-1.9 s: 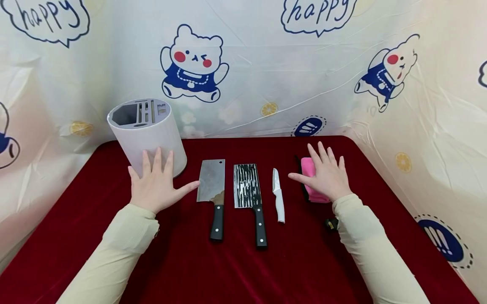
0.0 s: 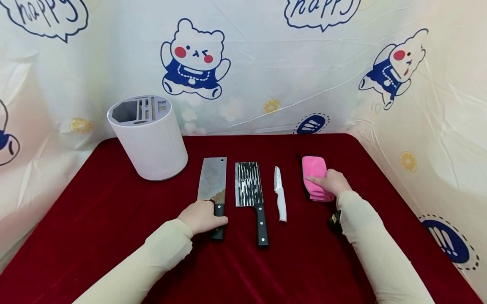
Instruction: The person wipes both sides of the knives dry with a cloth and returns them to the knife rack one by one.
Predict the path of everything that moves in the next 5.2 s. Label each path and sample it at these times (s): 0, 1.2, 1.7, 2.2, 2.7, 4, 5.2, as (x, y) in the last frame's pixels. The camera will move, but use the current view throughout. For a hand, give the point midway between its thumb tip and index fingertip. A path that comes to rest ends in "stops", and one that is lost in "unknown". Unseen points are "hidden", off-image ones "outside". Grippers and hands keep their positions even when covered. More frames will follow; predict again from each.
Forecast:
plain steel cleaver with black handle: (215, 187) (207, 182) (212, 172) (222, 172) (228, 175) (234, 191) (238, 188)
pink cloth with black trim: (316, 177) (316, 172) (310, 158) (289, 153) (265, 157) (241, 174) (243, 171)
left hand: (212, 221) (199, 212) (196, 209) (201, 210) (206, 213) (218, 218) (221, 218)
right hand: (309, 181) (306, 173) (303, 157) (282, 152) (260, 157) (237, 176) (241, 174)

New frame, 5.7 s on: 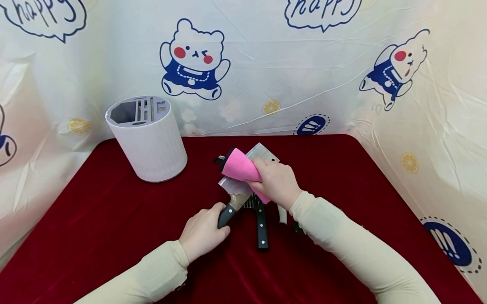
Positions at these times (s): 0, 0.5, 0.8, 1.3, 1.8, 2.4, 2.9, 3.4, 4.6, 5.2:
pink cloth with black trim: (244, 171) (246, 167) (247, 168) (248, 166) (251, 163) (258, 158) (263, 155) (268, 152) (271, 149) (266, 152)
right hand: (243, 173) (246, 171) (245, 172) (245, 170) (250, 168) (256, 162) (261, 158) (266, 155) (271, 153) (266, 156)

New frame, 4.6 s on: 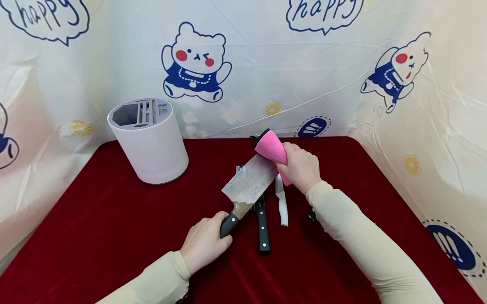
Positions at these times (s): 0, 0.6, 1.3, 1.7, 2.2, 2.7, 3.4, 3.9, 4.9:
plain steel cleaver with black handle: (246, 187) (244, 187) (244, 187) (244, 186) (243, 186) (242, 187) (241, 190) (238, 194) (258, 165)
pink cloth with black trim: (272, 151) (268, 154) (261, 159) (258, 162) (254, 166) (250, 169) (247, 173) (242, 178) (237, 187)
right hand: (272, 155) (267, 158) (260, 165) (258, 168) (254, 171) (250, 176) (246, 180) (243, 184) (236, 193)

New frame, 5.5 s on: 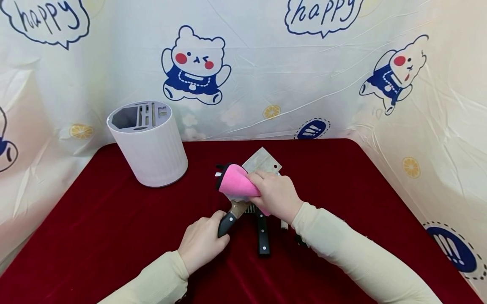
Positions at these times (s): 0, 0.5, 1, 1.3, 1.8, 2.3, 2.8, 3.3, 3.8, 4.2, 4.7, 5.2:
plain steel cleaver with black handle: (239, 201) (240, 198) (240, 196) (241, 194) (243, 192) (245, 190) stops
pink cloth with black trim: (240, 184) (242, 181) (245, 179) (248, 177) (250, 173) (255, 169) (257, 166) (257, 165) (257, 163) (257, 163) (261, 157) (275, 153)
right hand: (240, 189) (242, 186) (246, 184) (249, 183) (251, 178) (256, 173) (256, 171) (258, 169) (258, 167) (255, 168) (260, 162) (272, 155)

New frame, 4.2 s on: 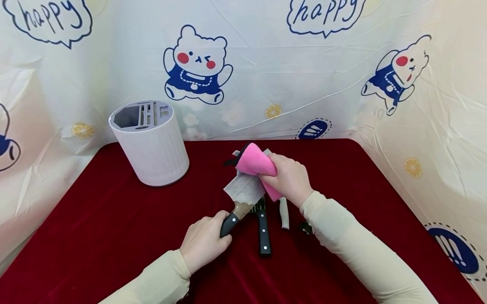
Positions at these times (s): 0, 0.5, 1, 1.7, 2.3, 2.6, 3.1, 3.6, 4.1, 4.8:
plain steel cleaver with black handle: (247, 188) (248, 188) (247, 187) (244, 185) (245, 180) (246, 179) (248, 178) stops
pink cloth with black trim: (258, 163) (263, 157) (276, 153) (292, 153) (294, 158) (292, 159) (287, 161) (286, 164) (284, 167) (279, 176)
left hand: (221, 231) (222, 231) (220, 232) (218, 231) (220, 227) (222, 225) (230, 225) (233, 224) stops
right hand: (256, 168) (261, 162) (274, 155) (284, 152) (284, 154) (282, 154) (284, 147) (287, 148) (284, 151) (275, 153)

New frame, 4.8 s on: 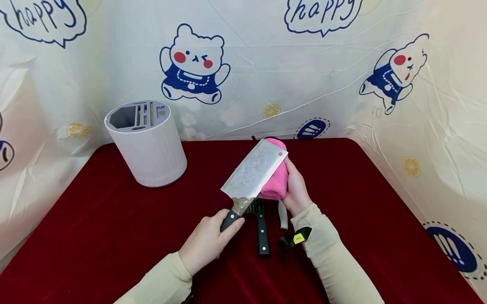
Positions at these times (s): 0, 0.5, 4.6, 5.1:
plain steel cleaver with black handle: (249, 178) (252, 177) (260, 183) (259, 183)
pink cloth with black trim: (277, 176) (271, 187) hidden hidden

